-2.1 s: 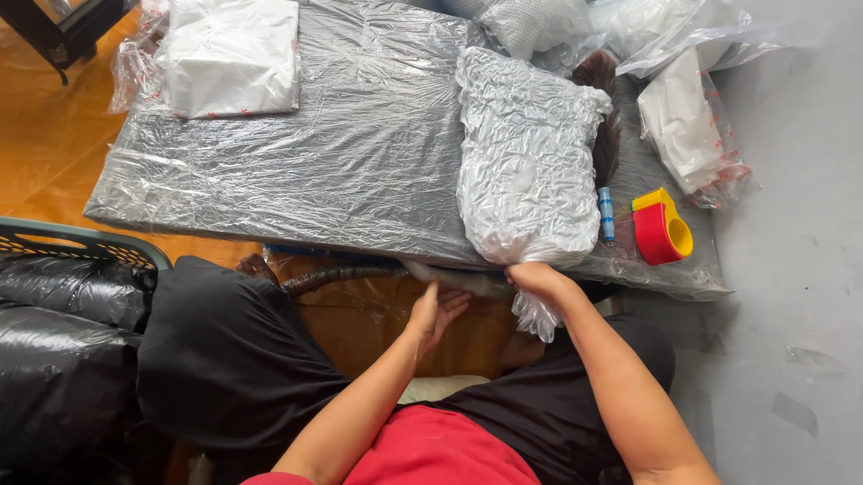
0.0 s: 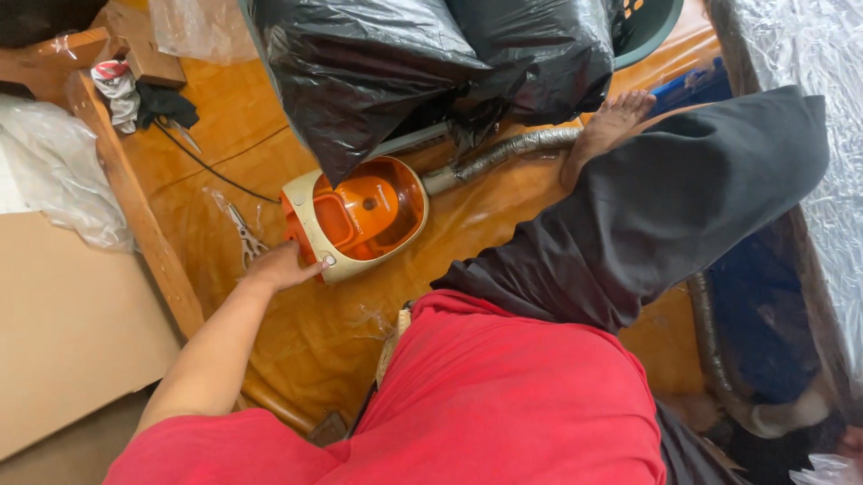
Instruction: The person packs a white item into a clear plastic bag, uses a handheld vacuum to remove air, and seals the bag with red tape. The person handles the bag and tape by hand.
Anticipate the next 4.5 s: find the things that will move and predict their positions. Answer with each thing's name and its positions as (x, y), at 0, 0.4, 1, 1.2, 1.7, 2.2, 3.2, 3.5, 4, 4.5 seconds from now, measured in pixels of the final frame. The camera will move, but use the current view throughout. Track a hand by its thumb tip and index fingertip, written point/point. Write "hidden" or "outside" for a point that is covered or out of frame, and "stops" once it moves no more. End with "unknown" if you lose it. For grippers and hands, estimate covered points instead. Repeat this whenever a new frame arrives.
left hand: (333, 264)/(301, 256) (339, 263)/(309, 251) outside outside outside outside outside outside/(838, 381) outside/(840, 386) outside/(857, 386)

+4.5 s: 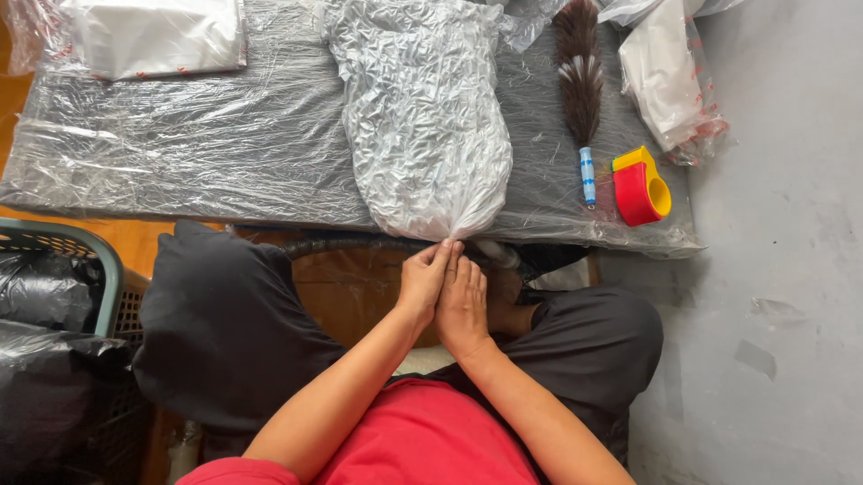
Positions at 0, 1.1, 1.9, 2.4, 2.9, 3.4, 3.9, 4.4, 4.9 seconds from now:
white item in clear vacuum-packed bag: (423, 119) (423, 126) (422, 135) (424, 134) (421, 137) (424, 137) (423, 134) (422, 142) (418, 149)
red and yellow tape dispenser: (639, 187) (636, 178) (489, 278) (477, 273) (482, 273) (482, 272) (485, 272) (525, 290) (548, 305)
left hand: (453, 239)/(457, 240) (443, 244)/(457, 254) (427, 252)/(454, 269) (436, 254)/(451, 252) (429, 246)/(452, 263) (438, 252)/(449, 271) (442, 250)/(449, 273) (438, 250)/(445, 272) (434, 250)/(440, 274)
right hand: (447, 283)/(451, 251) (632, 193)/(645, 195) (521, 275)/(516, 276) (504, 273)/(500, 272) (506, 272)/(501, 271) (506, 272)/(502, 274) (504, 276)/(503, 276) (539, 295)/(548, 297) (555, 308)/(570, 308)

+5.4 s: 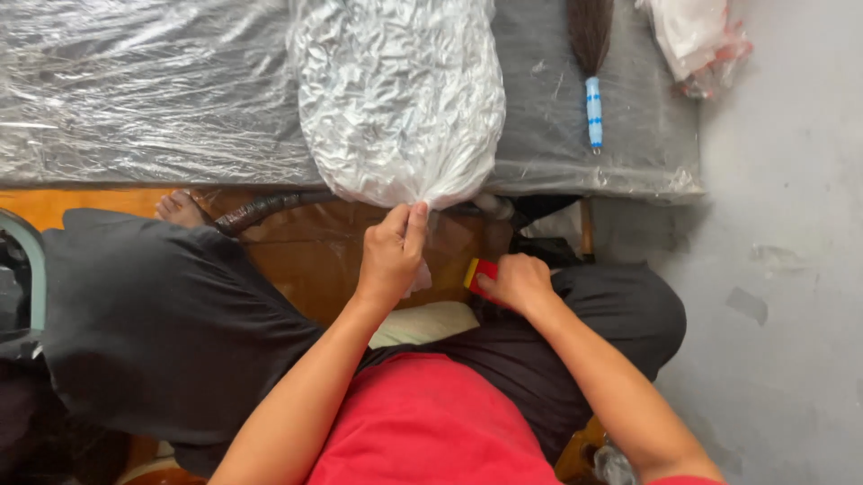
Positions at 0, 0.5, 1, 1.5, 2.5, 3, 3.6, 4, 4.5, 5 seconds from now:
white item in clear vacuum-packed bag: (399, 74) (395, 70) (396, 77) (393, 79) (396, 87) (393, 91) (391, 77) (389, 84) (395, 94) (408, 115)
red and yellow tape dispenser: (485, 279) (665, 144) (644, 141) stops
left hand: (421, 210)/(421, 234) (416, 213)/(407, 248) (411, 214)/(422, 236) (403, 215)/(417, 240) (388, 238)/(404, 261) (379, 243)/(393, 250) (388, 250)/(397, 250) (391, 255)/(397, 248) (402, 260)/(407, 250) (410, 262)/(415, 253)
right hand: (479, 280)/(505, 280) (671, 162)/(683, 165) (588, 166)/(601, 151) (453, 242)/(446, 241) (344, 233)/(335, 225) (315, 250)/(288, 236) (287, 287)/(338, 237) (377, 259)/(366, 232) (426, 264)/(433, 257) (444, 270)/(443, 267)

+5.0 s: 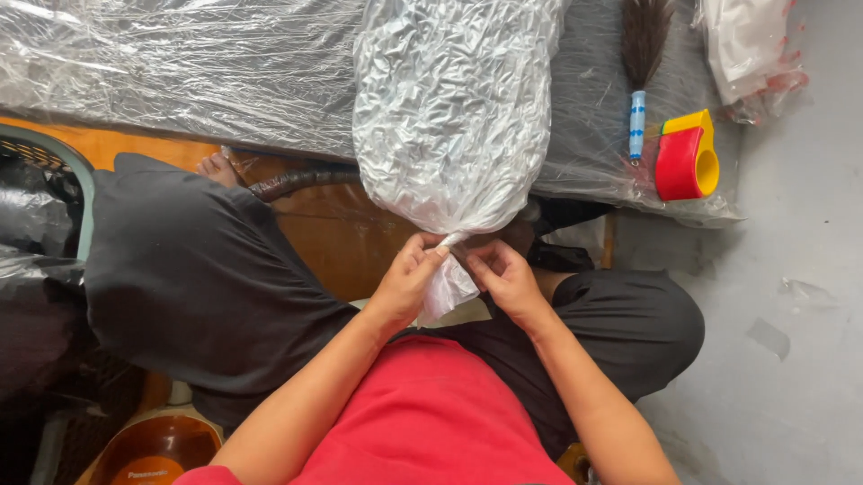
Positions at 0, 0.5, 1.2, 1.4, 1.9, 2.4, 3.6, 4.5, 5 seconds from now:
white item in clear vacuum-packed bag: (456, 102) (453, 108) (452, 105) (453, 104) (453, 103) (457, 93) (465, 115) stops
left hand: (439, 247)/(444, 239) (438, 246)/(437, 243) (437, 250)/(442, 261) (436, 252)/(439, 261) (431, 254)/(434, 257) (434, 260)/(431, 255) (482, 271)/(483, 266) (486, 269)/(482, 257) (486, 270)/(482, 257)
right hand: (469, 259)/(468, 257) (445, 244)/(444, 241) (409, 247)/(405, 242) (406, 249)/(403, 248) (421, 266)/(430, 268) (414, 251)/(411, 240) (505, 275)/(499, 274) stops

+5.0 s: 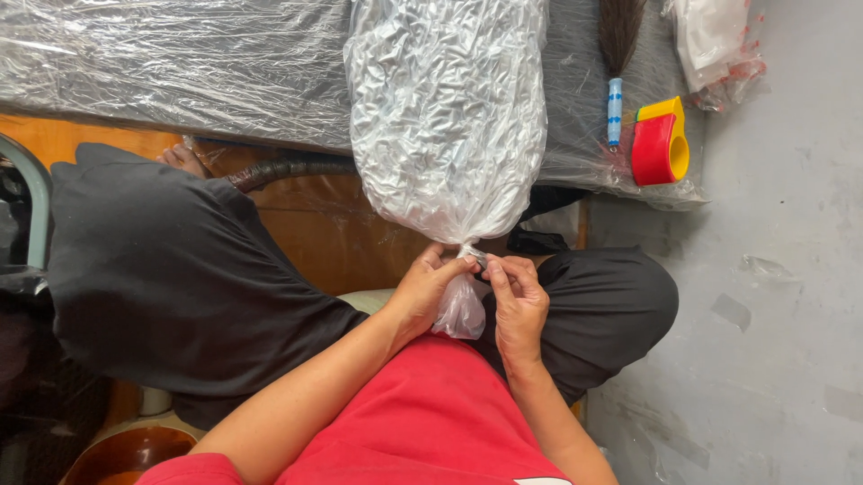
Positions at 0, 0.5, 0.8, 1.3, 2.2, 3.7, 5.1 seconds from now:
white item in clear vacuum-packed bag: (449, 108) (449, 109) (448, 110) (449, 107) (447, 107) (447, 88) (503, 57)
left hand: (477, 261)/(471, 248) (474, 258)/(465, 246) (472, 259)/(463, 247) (471, 260)/(462, 246) (472, 260)/(462, 246) (461, 250)/(459, 258) (441, 208)/(497, 189)
right hand: (492, 263)/(490, 260) (487, 268)/(486, 260) (477, 278)/(500, 256) (494, 258)/(491, 254) (478, 265)/(480, 259) (477, 265)/(468, 255) (499, 215)/(507, 207)

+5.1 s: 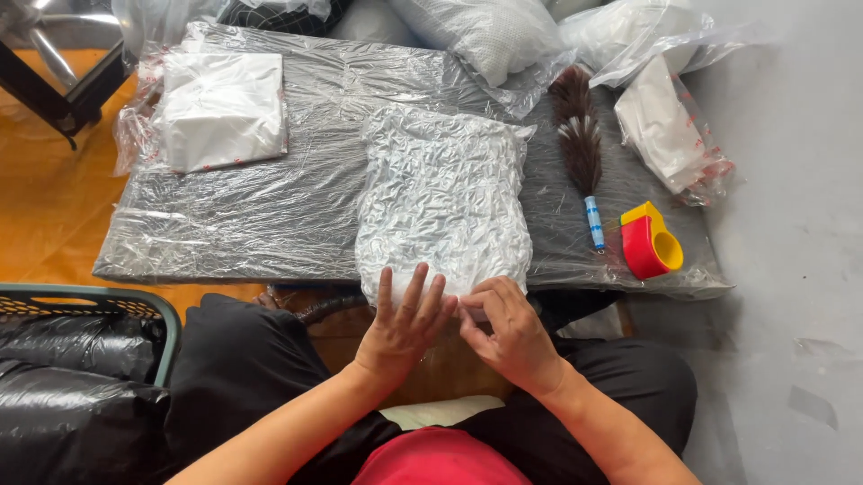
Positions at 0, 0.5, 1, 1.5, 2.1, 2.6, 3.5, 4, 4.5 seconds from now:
white item in clear vacuum-packed bag: (445, 209) (453, 197) (444, 182) (445, 176) (446, 168) (444, 151) (447, 174) (451, 181) (449, 173)
left hand: (428, 313)/(457, 292) (447, 273)/(467, 247) (451, 268)/(448, 248) (454, 252)/(448, 226) (444, 246)/(437, 211) (453, 212)/(433, 192) (441, 241)/(438, 176) (448, 197)/(433, 184) (458, 161)/(431, 154)
right hand: (460, 311)/(464, 304) (460, 323)/(452, 292) (460, 252)/(448, 233) (455, 251)/(447, 219) (464, 236)/(460, 192) (457, 230)/(460, 156) (464, 231)/(457, 176) (461, 206)/(469, 176) (456, 177)/(459, 150)

